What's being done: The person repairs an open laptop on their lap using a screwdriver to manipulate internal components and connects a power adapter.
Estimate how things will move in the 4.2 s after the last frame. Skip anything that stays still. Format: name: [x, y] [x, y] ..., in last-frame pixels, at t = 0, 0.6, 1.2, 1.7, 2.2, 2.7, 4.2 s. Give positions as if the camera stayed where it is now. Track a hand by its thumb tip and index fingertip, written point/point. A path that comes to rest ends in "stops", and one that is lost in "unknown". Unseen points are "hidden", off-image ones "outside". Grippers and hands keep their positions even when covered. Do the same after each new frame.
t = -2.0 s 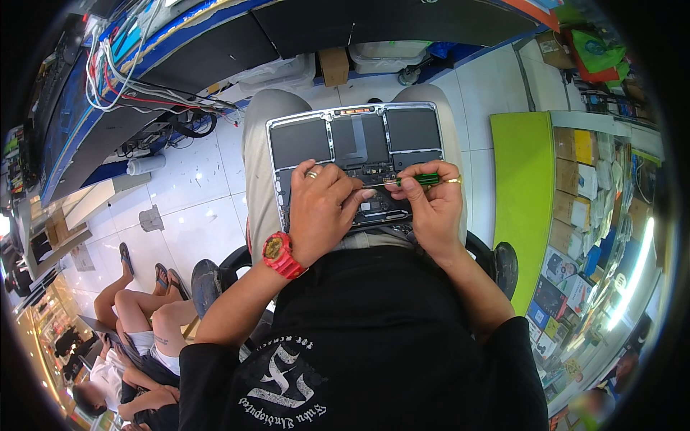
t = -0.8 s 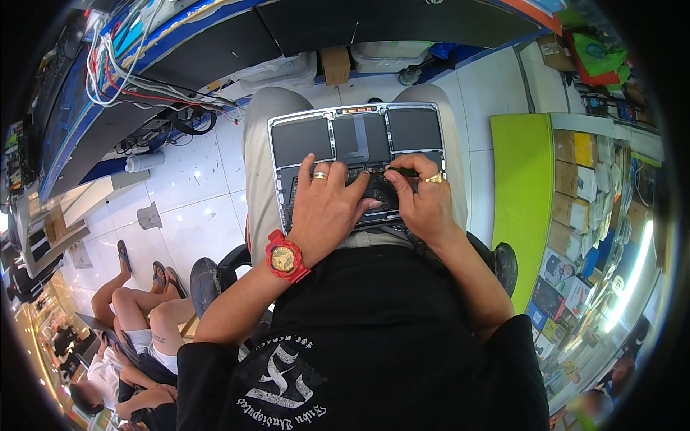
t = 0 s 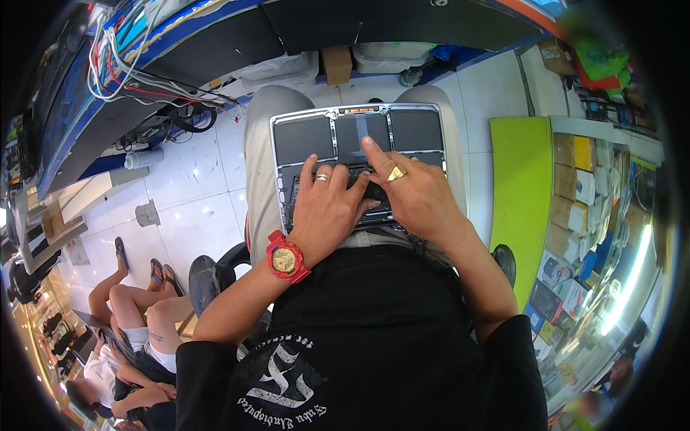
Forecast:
left hand: [372, 203]/[364, 174] [370, 202]/[359, 179] [320, 150]/[314, 143] [321, 150]/[316, 143] [321, 150]/[316, 144] [322, 152]/[315, 144] [328, 158]/[323, 150]
right hand: [376, 179]/[364, 139] [379, 173]/[367, 141] [380, 169]/[371, 139] [375, 173]/[368, 140] [376, 175]/[366, 140] [380, 174]/[366, 142] [386, 171]/[380, 158]

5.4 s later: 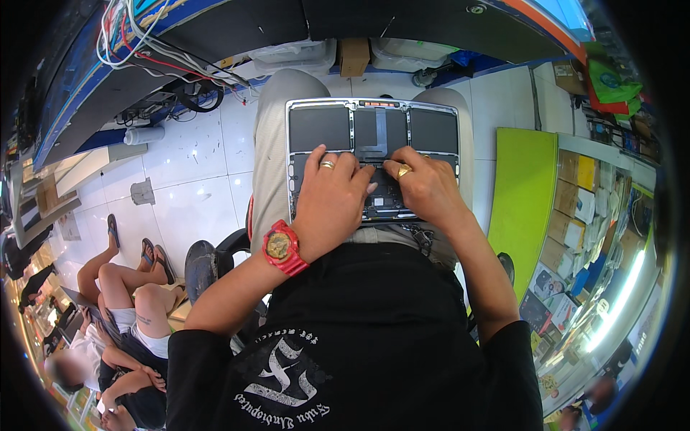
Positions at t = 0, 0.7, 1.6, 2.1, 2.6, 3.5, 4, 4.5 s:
left hand: [368, 186]/[370, 169] [374, 200]/[375, 170] stops

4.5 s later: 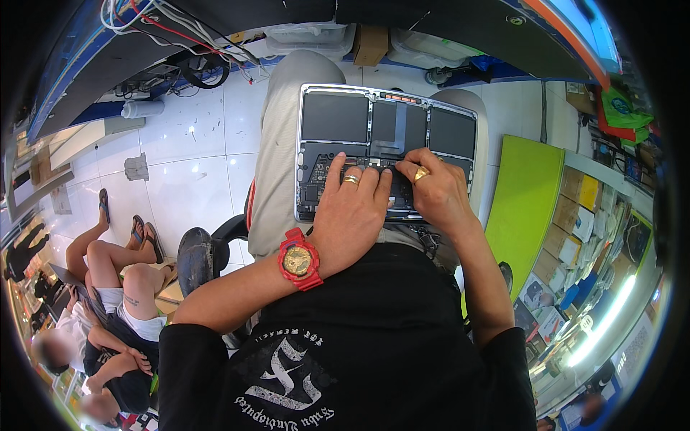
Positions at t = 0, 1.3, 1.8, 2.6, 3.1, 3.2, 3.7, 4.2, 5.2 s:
curved metal tweezers: hidden hidden hidden hidden hidden [510, 37] [426, 148] [427, 154] [419, 162]
left hand: [386, 202]/[387, 171] [388, 201]/[391, 167] [384, 203]/[388, 170] [382, 200]/[386, 168] [384, 204]/[387, 164] [386, 205]/[389, 163] [391, 208]/[396, 163] [381, 178]/[373, 170] [385, 197]/[382, 168]
right hand: [413, 176]/[401, 166] [413, 174]/[400, 165] [430, 163]/[438, 137] unknown

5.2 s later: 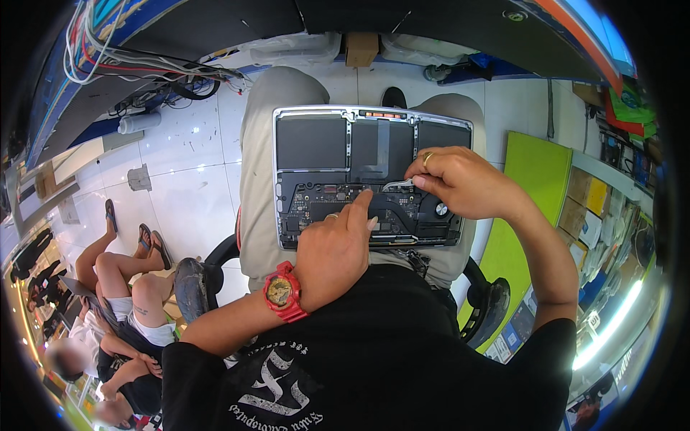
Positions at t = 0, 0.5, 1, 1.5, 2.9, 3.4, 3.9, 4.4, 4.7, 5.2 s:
left hand: [370, 222]/[366, 192] [369, 227]/[366, 196] [371, 228]/[367, 197] [373, 235]/[370, 193] stops

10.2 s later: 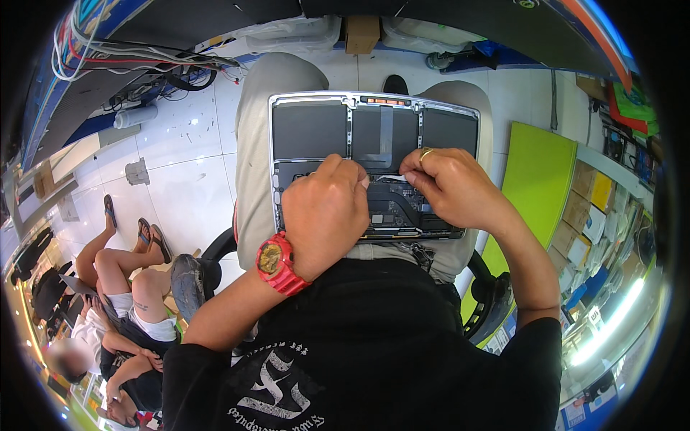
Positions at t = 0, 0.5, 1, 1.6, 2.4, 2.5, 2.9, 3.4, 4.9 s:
silver laptop: [371, 169] [371, 169] [371, 169] [380, 169] [379, 166] [380, 167] [382, 171] [385, 170] [391, 226]
curved metal tweezers: [400, 178] [400, 178] [410, 174] [482, 159] [474, 156] [482, 147] [481, 106] [477, 100] [474, 96]
left hand: [362, 181]/[356, 180] [371, 189]/[359, 181] [371, 198]/[372, 178] [360, 191]/[366, 168] [370, 92]/[355, 90] [370, 94]/[353, 92] [376, 93]/[349, 96] [399, 107]/[377, 110] [381, 325]/[366, 309]
right hand: [410, 176]/[408, 171] [412, 174]/[409, 172] [423, 171]/[420, 166] [485, 167]/[480, 165] [467, 151]/[465, 156] [473, 140]/[470, 141] [470, 107]/[463, 109] [460, 102]/[462, 114] [460, 107]/[465, 112]

